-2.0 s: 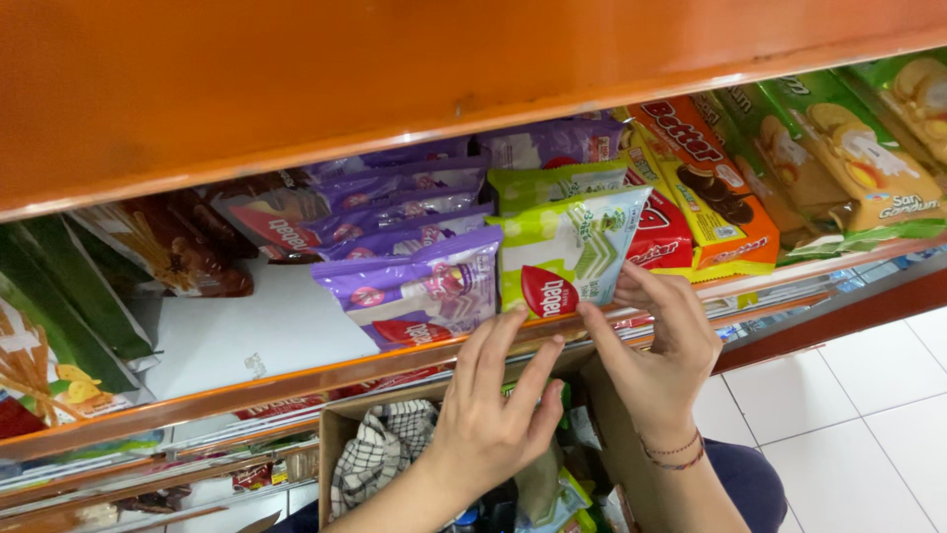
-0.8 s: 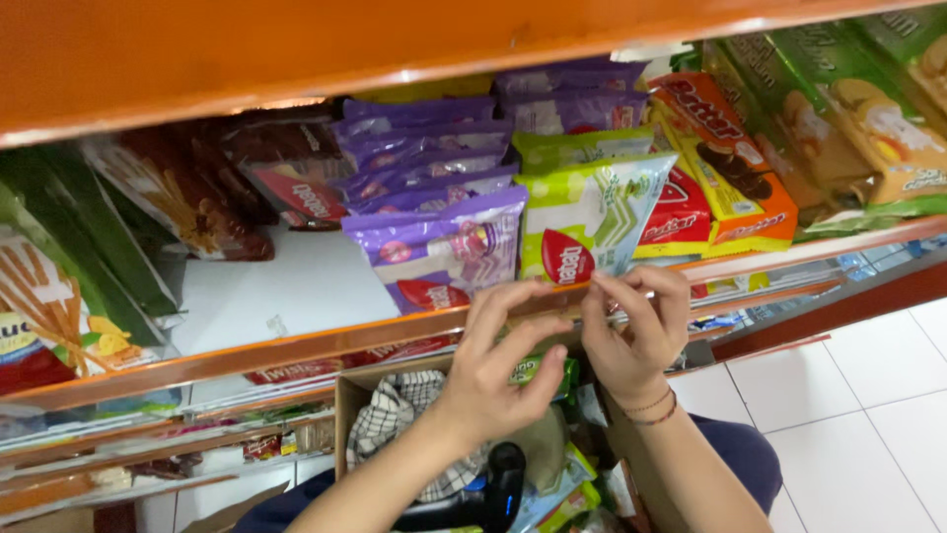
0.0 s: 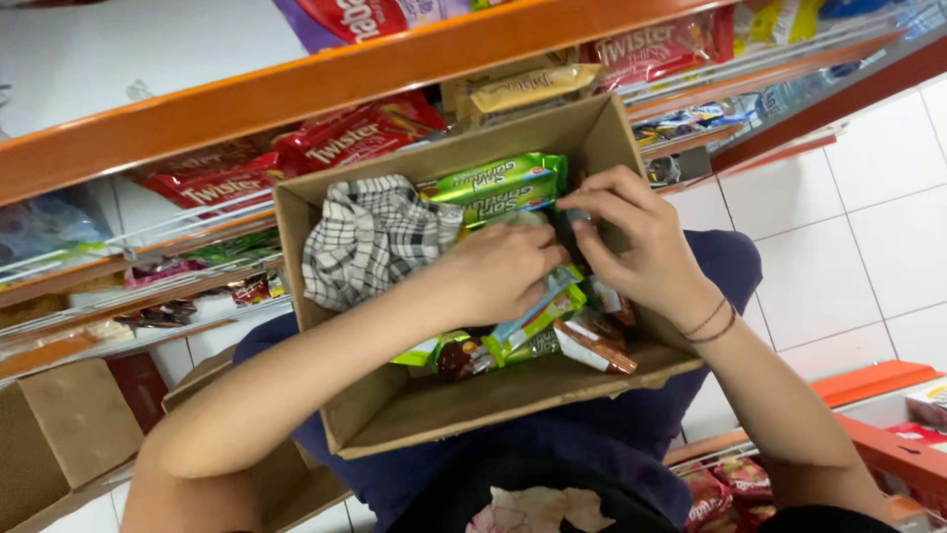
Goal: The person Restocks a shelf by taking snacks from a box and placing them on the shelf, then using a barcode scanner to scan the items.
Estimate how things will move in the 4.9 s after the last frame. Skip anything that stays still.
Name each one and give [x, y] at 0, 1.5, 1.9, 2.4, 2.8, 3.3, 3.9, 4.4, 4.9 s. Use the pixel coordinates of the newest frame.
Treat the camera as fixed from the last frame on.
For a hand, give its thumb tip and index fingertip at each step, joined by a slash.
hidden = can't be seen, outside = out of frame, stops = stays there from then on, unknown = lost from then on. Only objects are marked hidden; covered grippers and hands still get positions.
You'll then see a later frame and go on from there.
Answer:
green Nabati wafer pack: [536, 308] [665, 149] [654, 173] [666, 188] [579, 132] [448, 74] [545, 280] [674, 124] [552, 217]
olive green cloth: [527, 267] [527, 267] [554, 257] [493, 180] [422, 134] [481, 169] [459, 104] [555, 257] [393, 127]
left hand: [540, 286]/[554, 263] [508, 200]/[511, 181] [528, 292]/[548, 264] [461, 191]/[473, 162] [566, 286]/[583, 193] [570, 283]/[560, 164] [528, 243]/[481, 93] [572, 347]/[614, 299] [367, 188]/[447, 143]
right hand: [581, 223]/[569, 202] [680, 153]/[629, 94] [713, 157]/[617, 92] [802, 166]/[609, 109] [646, 181]/[517, 114] [558, 248]/[520, 159] [592, 232]/[510, 177] [717, 227]/[629, 115] [668, 122]/[606, 84]

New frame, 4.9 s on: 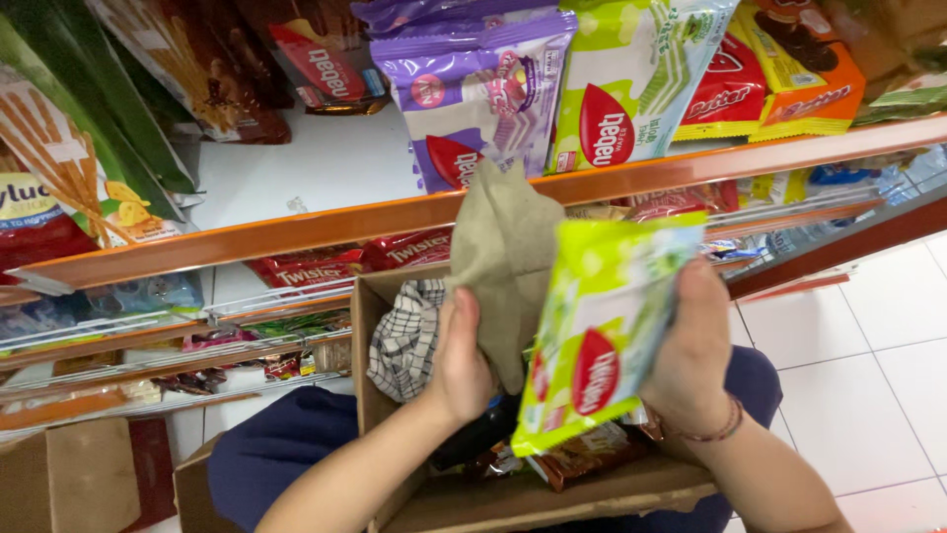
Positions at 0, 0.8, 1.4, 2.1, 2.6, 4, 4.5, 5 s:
green Nabati wafer pack: [607, 329] [575, 301] [819, 266] [619, 280] [572, 326] [563, 301] [612, 236] [643, 288]
olive green cloth: [503, 259] [578, 294] [607, 344] [593, 395] stops
black and white checkered cloth: [407, 338] [407, 338] [407, 338] [441, 349] [441, 375] [481, 406] [529, 353] [466, 360]
left hand: [464, 295]/[519, 262] [597, 365]/[600, 278] [585, 377]/[638, 360] [430, 371]/[482, 316] [494, 389]/[467, 285] [547, 449]/[487, 314] [573, 373]/[584, 331] [481, 385]/[510, 342]
right hand: [697, 266]/[646, 231] [589, 350]/[567, 279] outside/[892, 189] [697, 323]/[611, 225] [598, 332]/[527, 269] [537, 373]/[544, 262] [650, 318]/[582, 273] [711, 335]/[601, 230]

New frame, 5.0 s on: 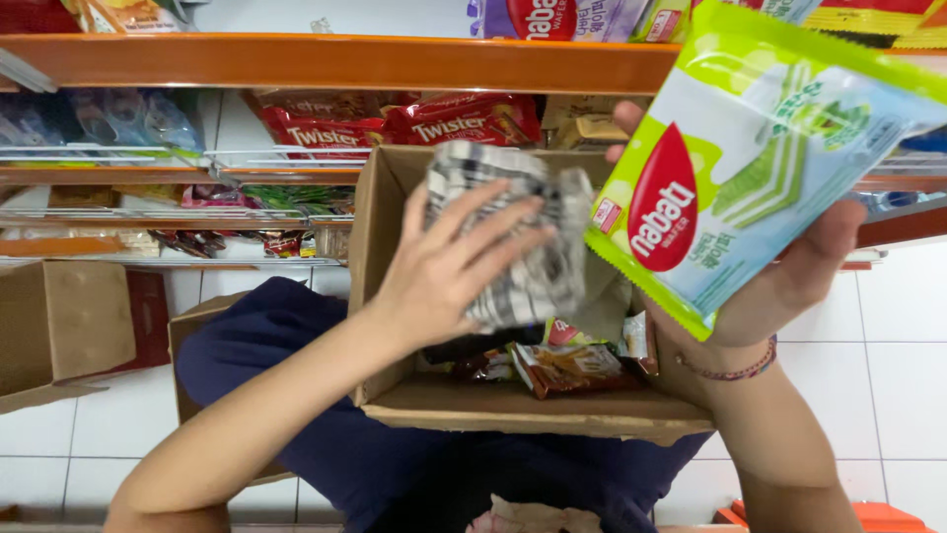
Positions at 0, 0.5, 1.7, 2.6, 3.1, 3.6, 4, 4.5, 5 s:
green Nabati wafer pack: [755, 163] [675, 216] [699, 202] [692, 211] [707, 226] [682, 208] [844, 32] [776, 37] [778, 9]
black and white checkered cloth: [506, 237] [423, 219] stops
black barcode scanner: [481, 342] [520, 310] [560, 290] [563, 287] [546, 293] [524, 310] [507, 324] stops
left hand: [511, 277]/[555, 231] [492, 335]/[483, 319] [554, 350]/[551, 290] [549, 349]/[550, 283] [547, 341]/[541, 281] [654, 257]/[655, 197] [744, 9]/outside outside outside
right hand: [850, 211]/[709, 95] [756, 236]/[622, 206] [756, 233]/[775, 192] [742, 233]/[763, 199] [724, 253]/[768, 238] [680, 299]/[792, 225] [846, 21]/outside [799, 51]/outside [795, 30]/outside

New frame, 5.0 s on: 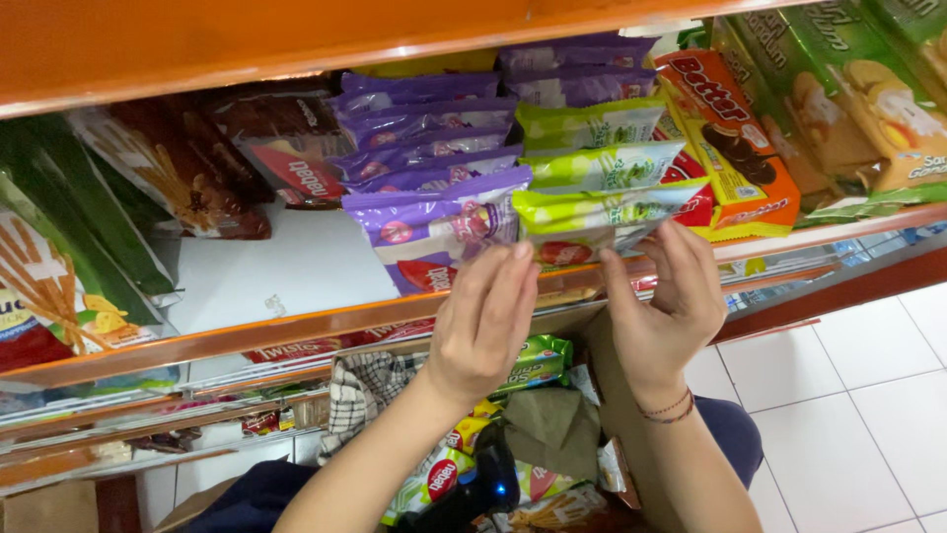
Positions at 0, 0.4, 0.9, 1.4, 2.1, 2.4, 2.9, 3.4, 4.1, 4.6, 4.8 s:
olive green cloth: [553, 429] [553, 429] [553, 429] [553, 429] [553, 429] [553, 429] [553, 429] [559, 434] [563, 426] [515, 383] [459, 343]
black and white checkered cloth: [370, 397] [370, 397] [370, 397] [370, 397] [343, 392] [345, 396] [370, 436] stops
yellow Nabati wafer pack: [473, 426] [473, 426] [473, 426] [453, 414] [429, 399] [436, 417] [498, 427] [673, 396] [660, 403] [659, 421] [622, 409]
left hand: [530, 263]/[519, 242] [534, 277]/[529, 235] [538, 300]/[539, 271] [477, 388]/[476, 357] [386, 435]/[387, 425] [404, 451]/[379, 433] [467, 429]/[463, 392] [561, 409]/[556, 397] [567, 439]/[562, 388] [512, 412]/[504, 369] [500, 437]/[456, 341]
right hand: [610, 252]/[658, 218] [604, 253]/[654, 208] [595, 253]/[672, 214] [500, 353]/[488, 334] [443, 417]/[443, 402] [457, 409]/[459, 400] [548, 438]/[512, 379] [733, 392]/[643, 344] [723, 391]/[642, 347] [749, 411]/[620, 345] [719, 419]/[608, 339]

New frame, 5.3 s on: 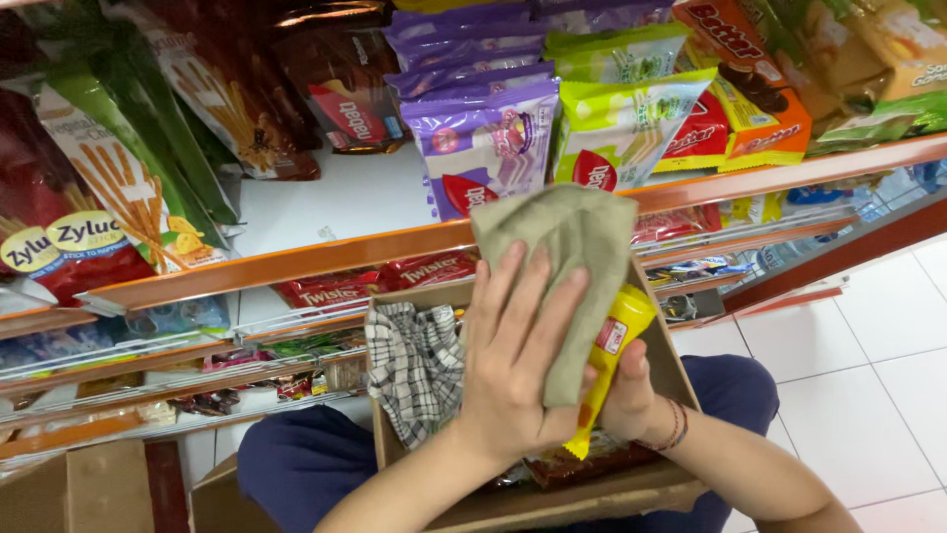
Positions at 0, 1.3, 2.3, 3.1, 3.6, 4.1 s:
olive green cloth: [559, 274] [507, 229] [612, 313] [556, 386] [508, 440] [508, 440]
black and white checkered cloth: [414, 367] [414, 367] [414, 367] [414, 367] [386, 360] [378, 387]
yellow Nabati wafer pack: [610, 352] [548, 342] [529, 301] [731, 295] [565, 319] [528, 329]
left hand: [594, 368]/[579, 279] [460, 317]/[525, 311] [608, 406]/[630, 339] [565, 420]/[565, 387] [427, 397]/[447, 344] [398, 376]/[375, 299]
right hand: [646, 355]/[575, 297] [564, 326]/[559, 266] [627, 364]/[580, 292] [853, 391]/[732, 248] [625, 341]/[540, 274] [568, 324]/[511, 290]

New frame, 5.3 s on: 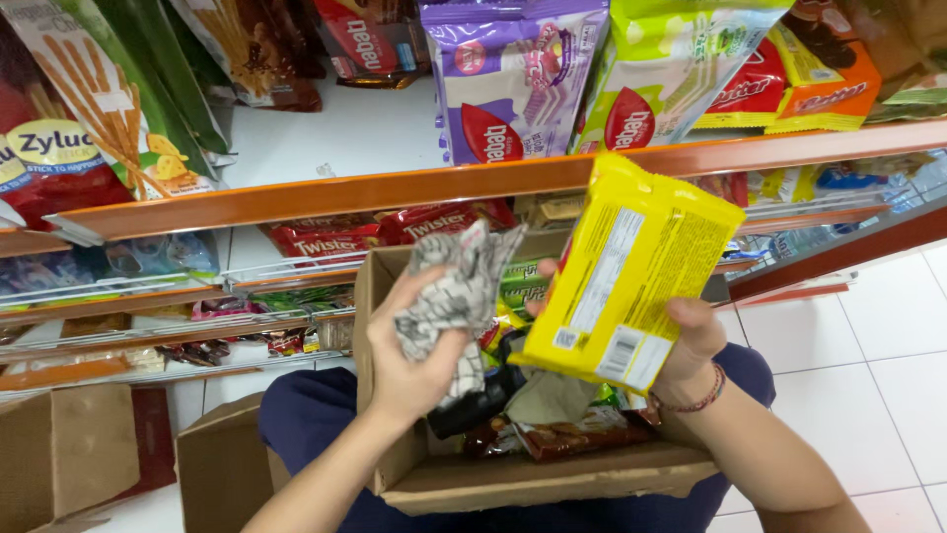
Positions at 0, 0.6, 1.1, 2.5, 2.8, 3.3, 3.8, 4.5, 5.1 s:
black and white checkered cloth: [451, 303] [555, 339] [551, 357] [551, 342] stops
black barcode scanner: [476, 403] hidden hidden [475, 396] [500, 355] [500, 345] [536, 390] [523, 371] [553, 389]
yellow Nabati wafer pack: [629, 274] [596, 262] [599, 255] [664, 306] [589, 305] [601, 289] [579, 286] [622, 271] [628, 297]
left hand: [465, 330]/[454, 274] [582, 400]/[612, 347] [593, 397]/[609, 387] [489, 362]/[489, 345] [498, 410]/[481, 368] [493, 375]/[468, 352] [514, 455]/[517, 392] [500, 419]/[501, 366] [544, 381]/[538, 348]
right hand: [683, 301]/[591, 222] [661, 320]/[565, 285] [681, 289]/[572, 266] [715, 321]/[620, 267] [609, 334]/[586, 278] [620, 320]/[603, 284] [625, 285]/[591, 261] [662, 291]/[640, 251] [633, 350]/[640, 292]

